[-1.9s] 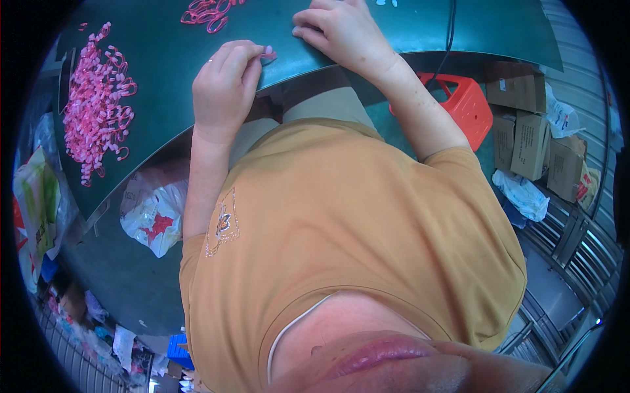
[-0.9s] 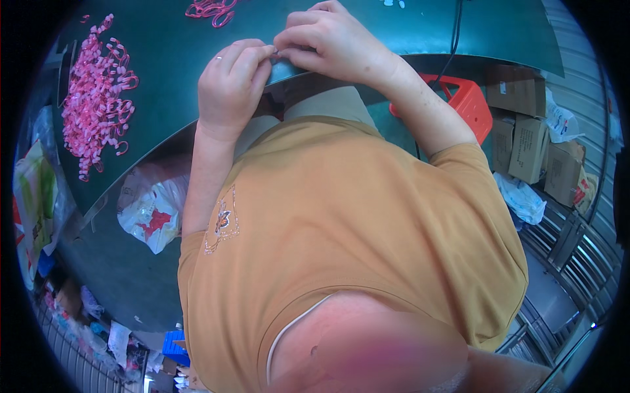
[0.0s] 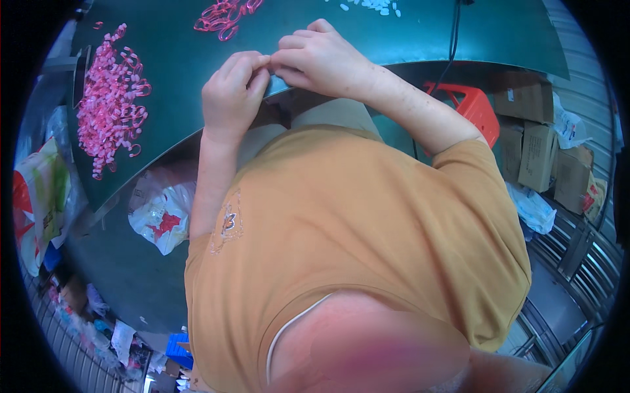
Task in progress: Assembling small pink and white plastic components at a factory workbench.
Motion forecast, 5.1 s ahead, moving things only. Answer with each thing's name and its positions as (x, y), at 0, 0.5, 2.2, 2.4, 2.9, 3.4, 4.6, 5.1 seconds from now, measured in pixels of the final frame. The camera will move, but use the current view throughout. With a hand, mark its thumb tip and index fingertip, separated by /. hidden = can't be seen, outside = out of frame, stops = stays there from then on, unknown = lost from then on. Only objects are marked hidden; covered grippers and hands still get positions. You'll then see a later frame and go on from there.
pink elastic band: hidden hidden (223, 34) (265, 56) (270, 61) (270, 61) (268, 68) (269, 68)
small white plastic piece: hidden hidden hidden hidden hidden hidden (289, 33) (277, 46)
left hand: (262, 66)/(263, 59) (265, 69)/(267, 63) (223, 46)/(223, 35) (253, 64)/(250, 59) (260, 64)/(263, 55) (258, 62)/(263, 55) (255, 70)/(260, 62) (256, 71)/(261, 63)
right hand: (283, 71)/(277, 67) (287, 70)/(281, 65) (272, 42)/(259, 34) (274, 56)/(260, 46) (278, 69)/(278, 58) (329, 0)/outside (295, 33)/(292, 28) (270, 62)/(265, 57)

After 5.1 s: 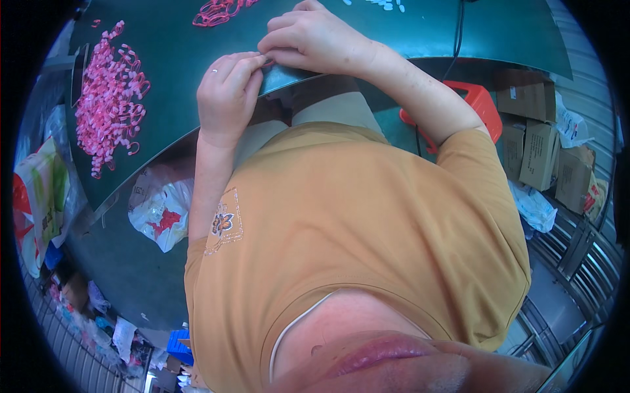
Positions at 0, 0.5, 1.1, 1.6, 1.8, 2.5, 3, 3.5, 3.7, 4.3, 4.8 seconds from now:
small white plastic piece: (278, 41) (266, 55) (265, 56) (266, 59) (267, 59) (269, 57) (268, 57) (268, 60) hidden hidden hidden
small white plastic piece: hidden hidden hidden hidden hidden (346, 1) (311, 31) hidden hidden hidden hidden
right hand: (270, 57)/(265, 52) (270, 57)/(269, 51) (274, 49)/(266, 48) (270, 58)/(267, 57) (273, 57)/(271, 59) outside (319, 29)/(313, 23) (279, 62)/(269, 57) (276, 68)/(272, 63) stops

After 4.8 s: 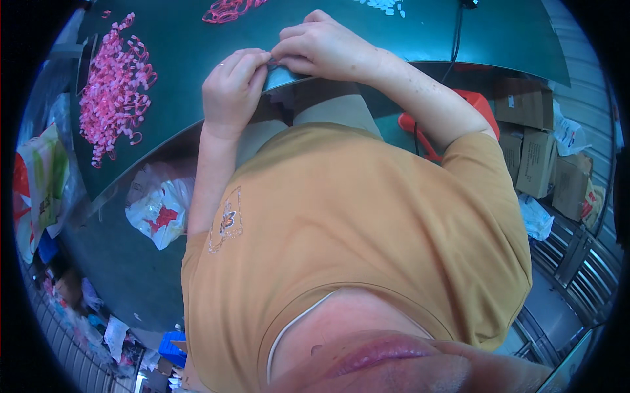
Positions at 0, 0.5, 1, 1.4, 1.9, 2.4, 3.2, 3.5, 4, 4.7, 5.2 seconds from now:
pink elastic band: (272, 63) (208, 59) (154, 64) hidden hidden hidden hidden hidden hidden hidden hidden
pink elastic band: hidden hidden hidden hidden (221, 23) (279, 37) (272, 53) stops
small white plastic piece: hidden hidden hidden hidden hidden hidden outside outside outside (317, 13) (300, 29)
left hand: (264, 62)/(266, 57) (262, 60)/(263, 56) (148, 65)/(146, 56) (169, 20)/(171, 8) (216, 23)/(213, 15) (271, 47)/(274, 31) (261, 51)/(269, 40) stops
right hand: (284, 65)/(276, 60) (289, 65)/(284, 63) (282, 67)/(274, 61) (283, 67)/(281, 65) (281, 65)/(272, 48) (286, 49)/(285, 30) outside outside outside outside (304, 29)/(304, 24)

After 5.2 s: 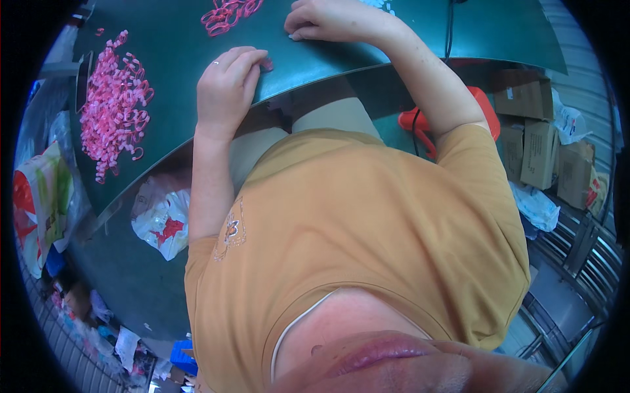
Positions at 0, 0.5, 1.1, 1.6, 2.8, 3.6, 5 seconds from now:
small white plastic piece: (290, 37) (291, 36) (274, 47) (268, 56) hidden hidden (274, 64)
left hand: (255, 63)/(262, 54) (255, 63)/(261, 53) (257, 65)/(262, 56) (256, 65)/(261, 56) (258, 68)/(260, 63) stops
right hand: (294, 38)/(294, 33) (293, 33)/(292, 30) (278, 46)/(273, 42) (272, 52)/(269, 46) (268, 60)/(266, 58) (273, 62)/(276, 58) (396, 16)/(393, 11)

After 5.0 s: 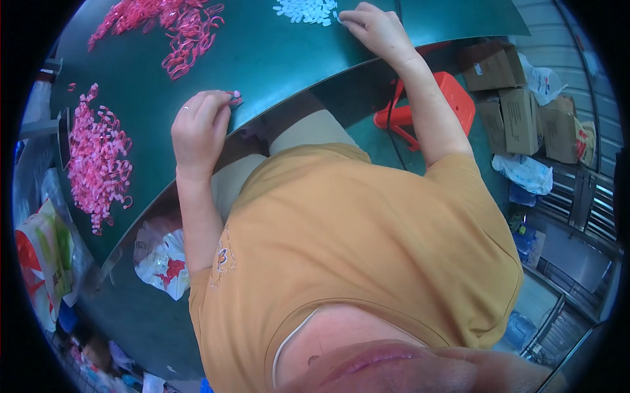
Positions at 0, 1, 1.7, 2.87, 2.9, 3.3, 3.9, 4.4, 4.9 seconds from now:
small white plastic piece: (340, 20) (273, 59) (271, 52) hidden hidden hidden hidden hidden hidden
left hand: (224, 103)/(224, 99) (225, 101)/(226, 96) (225, 101)/(227, 97) (226, 102)/(226, 97) (226, 101)/(226, 97) (225, 101)/(223, 98) (227, 103)/(225, 99) (225, 105)/(223, 100) (114, 138)/(110, 126)
right hand: (346, 22)/(343, 17) (279, 57)/(266, 55) (277, 45)/(276, 39) (243, 100)/(238, 95) (243, 100)/(238, 96) (242, 103)/(239, 100) (246, 101)/(239, 97) (245, 101)/(241, 97) (247, 12)/(245, 6)

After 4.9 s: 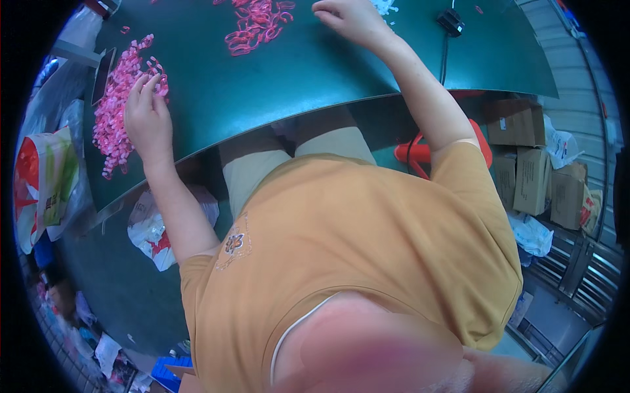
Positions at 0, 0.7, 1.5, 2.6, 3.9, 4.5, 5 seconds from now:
pink elastic band: hidden hidden hidden (278, 76) (270, 100) stops
small white plastic piece: hidden hidden hidden hidden (344, 28) (298, 68) (294, 66)
left hand: (159, 87)/(160, 75) (248, 73)/(252, 62) (248, 79)/(252, 69) (273, 86)/(273, 78) (265, 96)/(267, 90) stops
right hand: (317, 17)/(315, 11) (293, 13)/(297, 13) (296, 11)/(297, 14) (286, 90)/(284, 75) (342, 22)/(353, 21) (298, 64)/(299, 59) (304, 50)/(303, 46)

